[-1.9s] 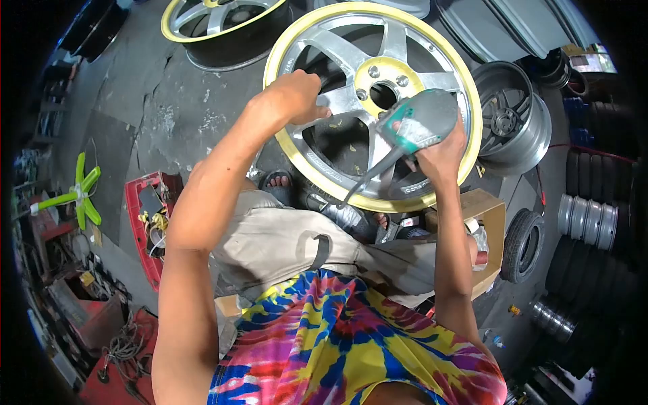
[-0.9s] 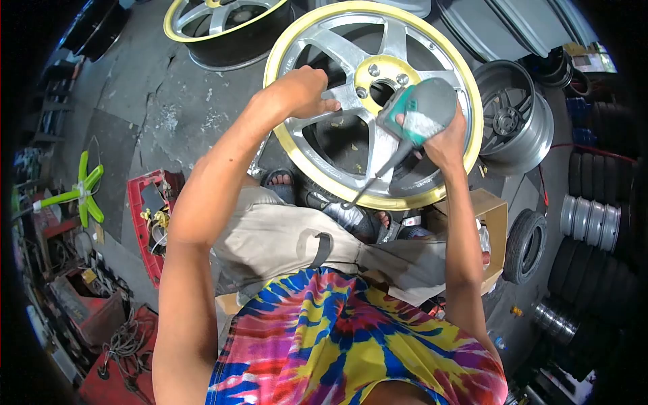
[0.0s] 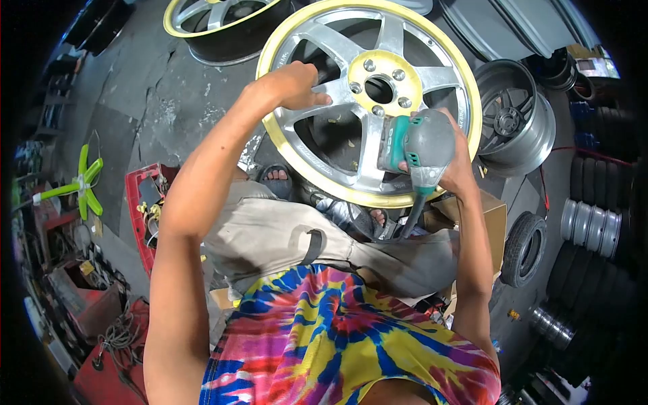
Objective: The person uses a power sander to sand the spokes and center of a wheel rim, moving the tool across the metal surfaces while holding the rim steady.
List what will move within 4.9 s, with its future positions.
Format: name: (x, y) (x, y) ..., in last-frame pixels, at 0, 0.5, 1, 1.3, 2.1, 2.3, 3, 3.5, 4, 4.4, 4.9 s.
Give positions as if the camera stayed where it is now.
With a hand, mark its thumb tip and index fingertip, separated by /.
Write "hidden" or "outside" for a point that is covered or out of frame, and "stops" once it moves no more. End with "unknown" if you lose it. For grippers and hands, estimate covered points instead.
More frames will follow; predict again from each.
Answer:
green and grey power sander: (418, 144) (410, 148) (363, 80) (308, 71) (315, 72) (367, 66) (319, 72) (314, 72) (315, 83) (320, 77) (307, 78)
left hand: (328, 104)/(308, 90) (348, 87)/(335, 79) (330, 61)/(317, 57) (320, 84)/(300, 45) (334, 86)/(306, 45) (388, 89)/(372, 35) (339, 89)/(302, 53) (338, 81)/(304, 53) (340, 93)/(307, 52) (347, 88)/(315, 50) (329, 88)/(298, 57)
right hand: (402, 160)/(417, 120) (391, 170)/(404, 122) (350, 90)/(371, 63) (307, 91)/(323, 40) (318, 98)/(330, 43) (369, 90)/(387, 51) (323, 93)/(336, 37) (320, 93)/(328, 37) (322, 102)/(325, 45) (326, 92)/(334, 43) (310, 96)/(319, 48)

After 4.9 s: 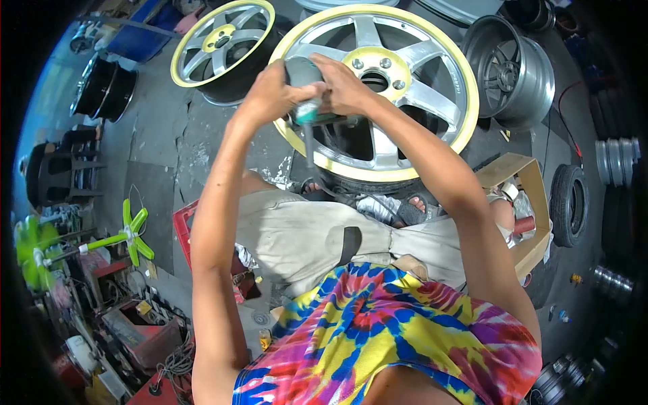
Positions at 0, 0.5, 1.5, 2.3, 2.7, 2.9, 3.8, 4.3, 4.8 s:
green and grey power sander: (306, 88) (404, 100) (452, 82) (431, 40) (429, 42) (436, 62) (415, 83) (420, 48) (355, 39)
left hand: (323, 89)/(293, 73) (423, 115)/(391, 74) (399, 50)/(375, 29) (289, 47)/(280, 52) (290, 49)/(279, 48) (292, 51)/(278, 46) (290, 50)/(278, 53) stops
right hand: (314, 103)/(307, 62) (411, 115)/(416, 71) (443, 86)/(459, 67) (421, 51)/(435, 25) (420, 45)/(435, 26) (425, 72)/(437, 44) (400, 91)/(421, 66) (417, 52)/(428, 35) (344, 49)/(358, 24)

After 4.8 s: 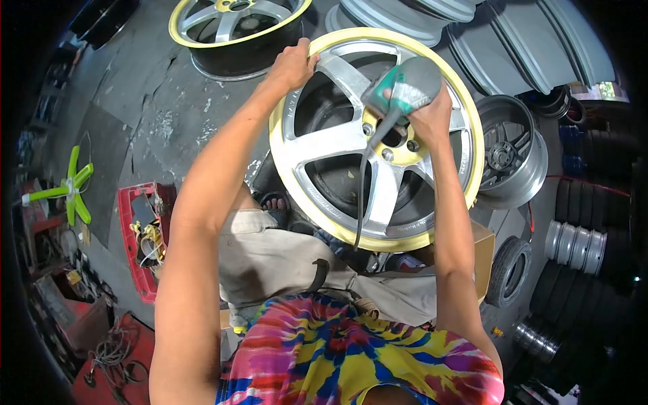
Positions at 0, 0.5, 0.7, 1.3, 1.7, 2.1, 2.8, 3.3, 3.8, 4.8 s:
green and grey power sander: (405, 87) (391, 76) (354, 48) (395, 77) (372, 80) (359, 56) (427, 89) (459, 107) (463, 159) (400, 113)
left hand: (318, 55)/(305, 50) (318, 43)/(308, 50) (297, 30)/(307, 52) (311, 31)/(310, 49) (308, 30)/(306, 50) (298, 27)/(308, 52) (343, 87)/(347, 60) (338, 107)/(354, 76) (359, 121)/(363, 97) (414, 137)/(397, 79)
right hand: (388, 93)/(415, 72) (375, 82)/(401, 62) (345, 58)/(370, 37) (374, 78)/(402, 60) (360, 92)/(384, 57) (353, 70)/(372, 39) (414, 87)/(438, 78) (446, 109)/(468, 96) (454, 166)/(477, 152) (378, 126)/(415, 118)

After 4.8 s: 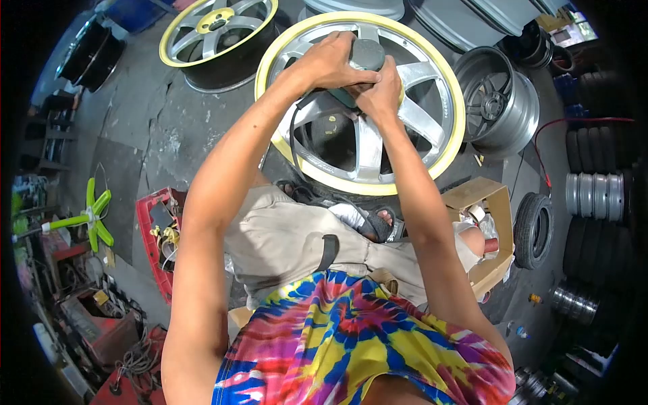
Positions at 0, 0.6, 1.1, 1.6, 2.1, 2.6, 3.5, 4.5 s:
green and grey power sander: (359, 68) (404, 124) (395, 126) (389, 132) (402, 134) (433, 96) (442, 118) (411, 129)
left hand: (375, 81)/(350, 42) (432, 146)/(393, 102) (424, 152)/(385, 109) (400, 153)/(389, 88) (398, 148)/(416, 105) (438, 106)/(450, 77) (450, 122)/(458, 87) (389, 154)/(431, 81)
right hand: (346, 84)/(375, 69) (406, 139)/(424, 97) (400, 139)/(409, 91) (375, 139)/(403, 100) (394, 155)/(421, 116) (490, 151)/(497, 147) (490, 163)/(494, 159) (432, 151)/(444, 117)

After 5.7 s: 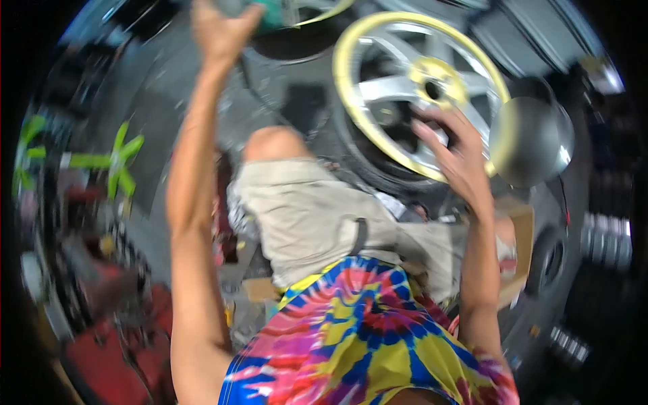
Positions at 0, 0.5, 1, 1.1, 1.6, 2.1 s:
green and grey power sander: (258, 10) (497, 170) (554, 277) (557, 287) (459, 310) (456, 288)

